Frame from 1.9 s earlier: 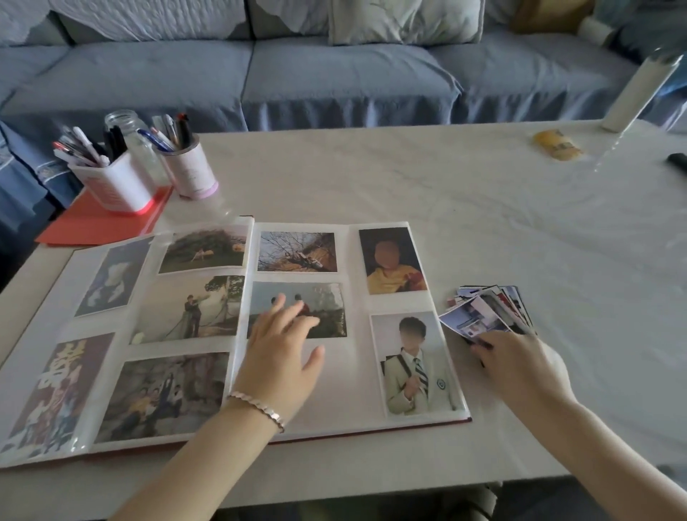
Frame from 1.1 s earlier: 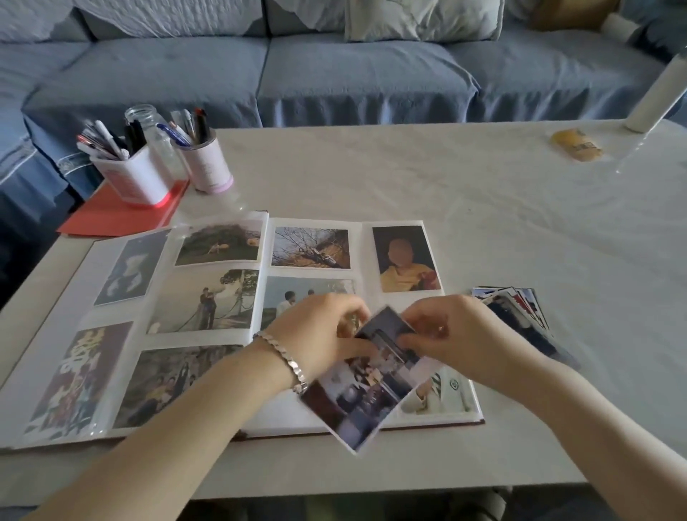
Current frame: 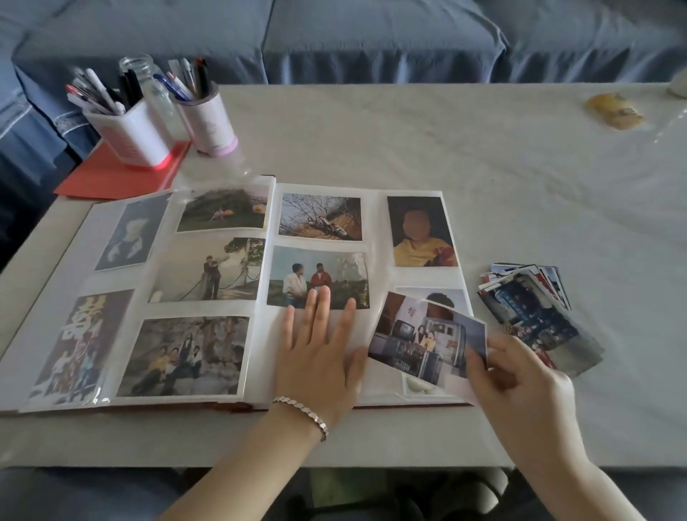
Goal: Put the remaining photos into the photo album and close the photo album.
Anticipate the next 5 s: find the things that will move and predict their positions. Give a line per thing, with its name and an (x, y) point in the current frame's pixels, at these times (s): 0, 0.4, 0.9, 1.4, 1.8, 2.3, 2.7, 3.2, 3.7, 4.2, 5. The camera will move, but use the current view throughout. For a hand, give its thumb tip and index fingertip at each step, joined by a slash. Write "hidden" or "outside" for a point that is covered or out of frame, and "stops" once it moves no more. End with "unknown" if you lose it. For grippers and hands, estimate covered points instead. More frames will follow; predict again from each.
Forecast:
photo of family with television: (427, 342) (446, 332) (424, 361) (390, 362) (355, 356) (332, 361) (324, 361) (322, 360) (320, 358) (310, 358) (310, 358)
group photo with blue sign: (540, 320) (540, 320) (540, 320) (540, 320) (540, 320) (540, 320) (540, 320) (540, 320) (540, 320) (540, 320) (519, 311)
left hand: (360, 337)/(342, 307) (356, 334)/(343, 311) (364, 334)/(344, 313) (380, 342)/(355, 292) (320, 410)/(302, 298) (320, 387)/(281, 322) (319, 391)/(286, 315) (318, 393)/(286, 316) (318, 389)/(286, 317) (313, 402)/(286, 323) (402, 394)/(404, 346)
right hand: (465, 355)/(468, 347) (482, 344)/(491, 348) (457, 353)/(456, 352) (420, 351)/(416, 356) (406, 340)/(403, 338) (384, 342)/(382, 338) (376, 338)/(382, 341) (376, 333)/(385, 341) (380, 329)/(384, 338) (377, 334)/(383, 341) (491, 331)/(509, 317)

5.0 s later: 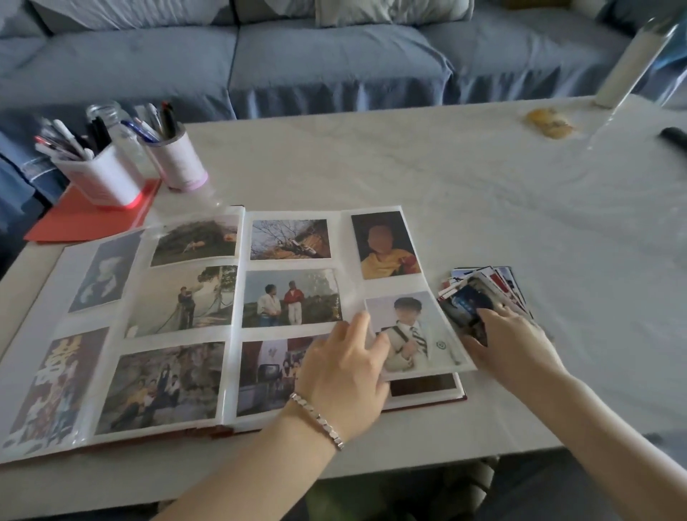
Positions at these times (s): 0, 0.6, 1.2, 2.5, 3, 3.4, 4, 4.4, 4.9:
photo album: (236, 317) (240, 318) (247, 309) (243, 295) stops
group photo with blue sign: (478, 309) (380, 295) (233, 274) (169, 230) (91, 248) (66, 242) (129, 251) (179, 239) (176, 239)
left hand: (378, 400)/(376, 354) (315, 268)/(309, 278) (71, 383)/outside (157, 253)/(153, 244) (74, 259)/(75, 256) (46, 250)/(39, 254) (111, 247)/(113, 244) (163, 231)/(150, 237) (152, 240)/(142, 240)
right hand: (457, 331)/(473, 316) (479, 279)/(461, 262) (262, 276)/(257, 273) (232, 223)/(223, 226) (147, 273)/(171, 234) (148, 274)/(171, 234) (149, 266)/(172, 234) (168, 263)/(205, 215) (196, 271)/(232, 219)

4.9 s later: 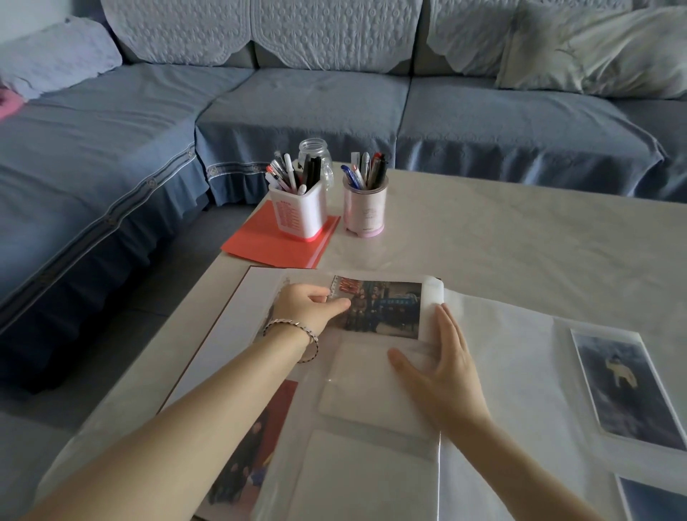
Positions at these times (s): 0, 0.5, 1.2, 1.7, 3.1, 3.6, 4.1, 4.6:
photo album: (440, 403) (440, 403) (442, 405) (448, 411) (438, 420) stops
group photo with blue sign: (376, 307) (376, 304) (393, 295) (405, 290) (395, 311) stops
left hand: (346, 297)/(330, 291) (346, 306)/(319, 285) (352, 278)/(344, 268) (355, 264)/(357, 269) (379, 329)/(380, 303) (499, 430)/(459, 352) (521, 437)/(507, 390) (683, 484)/outside
right hand: (390, 352)/(435, 300) (389, 356)/(433, 303) (404, 361)/(435, 299) (406, 368)/(435, 310) (411, 362)/(421, 311) outside/(681, 461) outside outside/(630, 505)

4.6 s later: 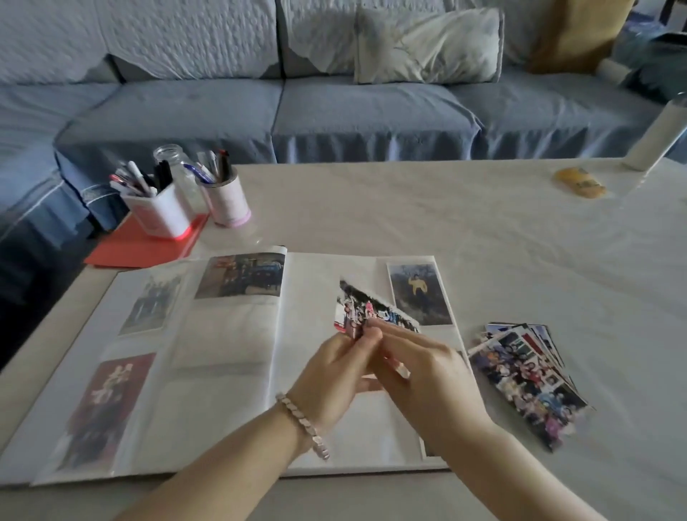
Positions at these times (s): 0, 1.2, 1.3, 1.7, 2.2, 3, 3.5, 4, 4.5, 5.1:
photo album: (274, 354) (274, 354) (274, 354) (274, 354) (274, 354) (274, 354) (274, 354) (270, 345) (265, 344) (263, 346)
group photo with red backdrop: (372, 317) (85, 318) (83, 323) (109, 339) (155, 340) (199, 334) (213, 328) (215, 321) stops
left hand: (376, 322)/(391, 344) (66, 327)/(53, 326) (63, 331)/(49, 329) (84, 345)/(73, 341) (137, 335)/(119, 312) (149, 329)/(154, 323) (186, 330)/(163, 321) (173, 311)/(168, 317) (164, 307)/(163, 311) (164, 302)/(163, 307)
right hand: (366, 348)/(353, 345) (231, 347)/(248, 305) (230, 351)/(249, 307) (235, 355)/(248, 311) (235, 355)/(248, 312) (230, 372)/(263, 311) (229, 372)/(260, 313) (239, 352)/(257, 304) (240, 354)/(258, 304) (241, 359)/(262, 307)

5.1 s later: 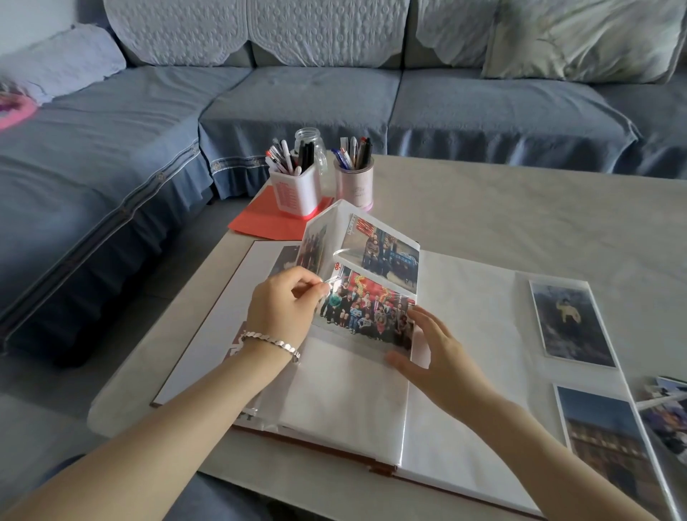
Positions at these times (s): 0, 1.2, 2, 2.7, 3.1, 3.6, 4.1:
group photo with colorful clothes: (668, 430) (668, 430) outside (522, 367) (284, 329) (227, 347) (252, 379)
left hand: (324, 280)/(321, 284) (434, 354)/(430, 305) (500, 376)/(507, 378) (473, 353)/(471, 363) (253, 319)/(256, 315) (198, 343)/(201, 343) (230, 373)/(238, 361)
right hand: (385, 351)/(404, 303) (459, 369)/(442, 352) outside (502, 406)/(485, 388) (368, 374)/(369, 325) (361, 375)/(364, 326) (359, 376)/(364, 326)

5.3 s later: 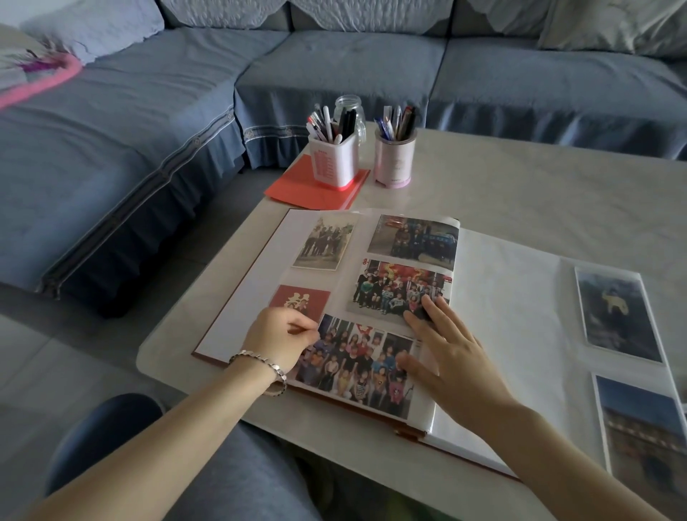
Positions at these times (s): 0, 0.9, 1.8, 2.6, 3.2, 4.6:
group photo with colorful clothes: (356, 365) (367, 366) (376, 361) (375, 362) (377, 363) (347, 353)
left hand: (318, 330)/(319, 322) (335, 343)/(324, 327) (340, 322)/(330, 325) (336, 327)/(324, 329) (335, 326)/(323, 330) (473, 329)/(456, 287)
right hand: (399, 352)/(403, 298) (401, 354)/(401, 300) (397, 344)/(400, 301) (414, 349)/(401, 309) (411, 352)/(401, 309) (660, 416)/(655, 382)

